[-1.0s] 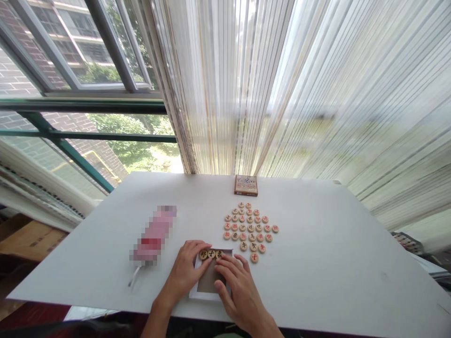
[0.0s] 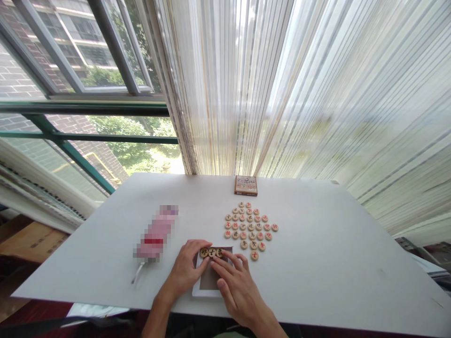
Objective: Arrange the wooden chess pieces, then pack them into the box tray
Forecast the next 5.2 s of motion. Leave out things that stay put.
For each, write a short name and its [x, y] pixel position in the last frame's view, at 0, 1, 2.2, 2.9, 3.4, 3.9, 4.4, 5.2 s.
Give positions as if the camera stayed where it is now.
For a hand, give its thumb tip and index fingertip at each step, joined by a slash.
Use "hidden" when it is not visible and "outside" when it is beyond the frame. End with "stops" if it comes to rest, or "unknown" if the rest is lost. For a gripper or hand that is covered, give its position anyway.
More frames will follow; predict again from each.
round wooden chess piece with black character: [228, 217] [228, 217] [228, 217] [227, 213] [225, 214] [224, 212] [220, 216] [214, 223]
left hand: [208, 256]/[212, 245] [209, 255]/[213, 245] [224, 210]/[226, 205] [229, 211]/[229, 209] [227, 214]/[228, 211] [227, 214]/[227, 210] [221, 219]/[221, 213] [215, 227]/[215, 219]
right hand: [220, 280]/[210, 263] [221, 277]/[213, 261] [253, 275]/[246, 272] [253, 273]/[247, 270] [252, 272]/[246, 269] [252, 272]/[246, 268] [249, 276]/[242, 273] [238, 284]/[229, 281]

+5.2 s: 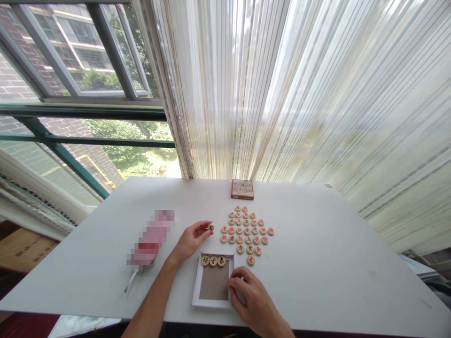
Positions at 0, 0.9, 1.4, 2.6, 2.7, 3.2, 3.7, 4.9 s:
round wooden chess piece with black character: [211, 227] [210, 229] [210, 230] [210, 227] [211, 227] [211, 231] [206, 254] [208, 269]
left hand: [211, 232]/[211, 223] [212, 233]/[207, 229] [211, 231]/[211, 227] [211, 232]/[211, 224] [212, 232]/[211, 224] [211, 233]/[210, 227] [205, 257]/[208, 252] [208, 269]/[209, 269]
right hand: [234, 290]/[225, 287] [240, 276]/[231, 277] [240, 276]/[232, 275] [240, 276]/[231, 275] [240, 276]/[231, 275] [240, 278]/[233, 279] stops

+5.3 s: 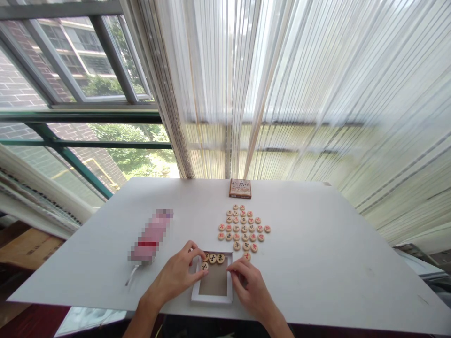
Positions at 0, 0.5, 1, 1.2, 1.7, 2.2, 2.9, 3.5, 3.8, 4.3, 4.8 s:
left hand: [206, 270]/[205, 262] [204, 269]/[205, 264] [212, 265]/[213, 252] [214, 261]/[214, 252] [216, 261]/[215, 252] [220, 261]/[219, 253] [215, 247]/[216, 243] [223, 226]/[224, 225] [231, 239]/[232, 237] stops
right hand: [234, 273]/[227, 274] [235, 273]/[227, 274] [234, 273]/[227, 274] [234, 273]/[227, 274] [236, 271]/[228, 272] [235, 271]/[229, 272] [238, 270]/[231, 271] [257, 265]/[251, 265] [264, 261]/[258, 260] stops

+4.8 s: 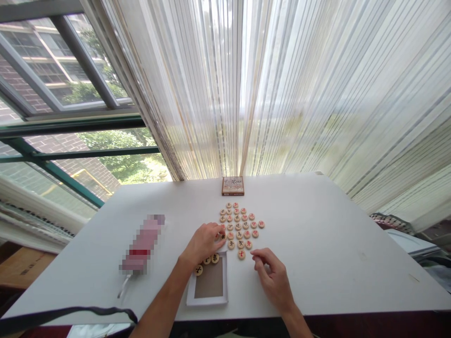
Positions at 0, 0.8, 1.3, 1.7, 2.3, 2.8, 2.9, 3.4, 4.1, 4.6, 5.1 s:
round wooden chess piece with black character: [221, 236] [205, 243] [217, 265] [217, 270] [222, 267] [230, 260] [230, 261] [227, 262] [225, 259] [224, 262] [220, 261]
left hand: [225, 239]/[225, 237] [205, 247]/[208, 238] [223, 275]/[219, 264] [223, 279]/[221, 268] [220, 275]/[223, 260] [192, 256]/[197, 253] [194, 256]/[198, 253] [196, 257]/[199, 252] [215, 266]/[220, 257] [223, 268]/[228, 260] [219, 268]/[223, 256]
right hand: [257, 257]/[252, 255] [255, 258]/[250, 255] [227, 265]/[224, 263] [221, 267]/[219, 265] [225, 268]/[224, 262] [229, 266]/[228, 255] [227, 267]/[227, 254] [225, 269]/[224, 255] [228, 268]/[225, 253] [230, 266]/[226, 250] [230, 266]/[224, 254]

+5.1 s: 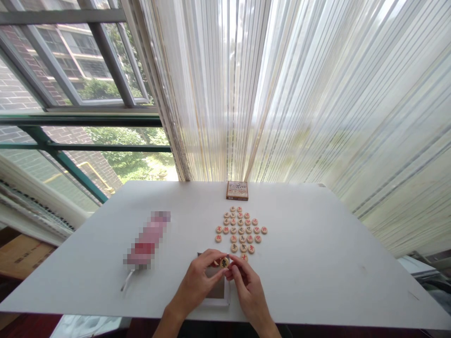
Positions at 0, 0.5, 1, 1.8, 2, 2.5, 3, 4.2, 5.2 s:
round wooden chess piece with black character: [225, 262] [208, 258] [197, 255] [211, 267] [215, 270] [215, 268] [208, 273] [197, 280] [198, 272]
left hand: [225, 268]/[229, 257] [207, 263]/[208, 256] [196, 257]/[197, 255] [210, 271]/[211, 266] [213, 276]/[216, 266] [196, 261]/[198, 250] [198, 266]/[201, 251] [193, 265]/[199, 253] [196, 278]/[200, 267]
right hand: [235, 267]/[229, 256] [233, 269]/[226, 266] [232, 270]/[226, 268] [225, 275]/[222, 269] [219, 276]/[216, 270] [220, 273]/[213, 268] [212, 274]/[204, 276] [200, 279]/[198, 283] [200, 270]/[201, 273]

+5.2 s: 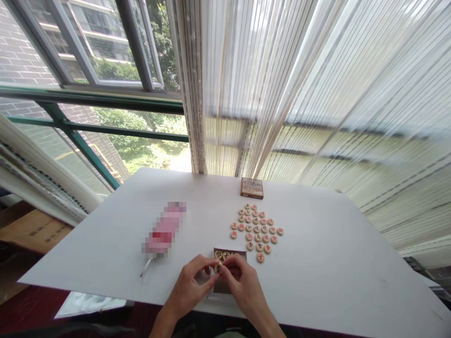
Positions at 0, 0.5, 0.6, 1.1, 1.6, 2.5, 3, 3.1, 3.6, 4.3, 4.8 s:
round wooden chess piece with black character: [219, 268] [220, 266] [223, 264] [226, 266] [217, 273] [215, 274] [215, 274] stops
left hand: [216, 273]/[220, 262] [216, 275]/[219, 261] [214, 270]/[219, 260] [212, 266]/[218, 257] [212, 265]/[217, 261] [212, 265]/[217, 261] [213, 264]/[217, 262] [213, 265]/[217, 263] [219, 278]/[220, 262] [219, 273]/[224, 270] [217, 261]/[219, 251]
right hand: [222, 266]/[222, 268] [222, 266]/[219, 263] [225, 265]/[221, 262] [227, 268]/[224, 263] [219, 274]/[219, 277] [222, 282]/[219, 282] [221, 281]/[218, 281] [221, 283]/[218, 283] [263, 277]/[257, 276] stops

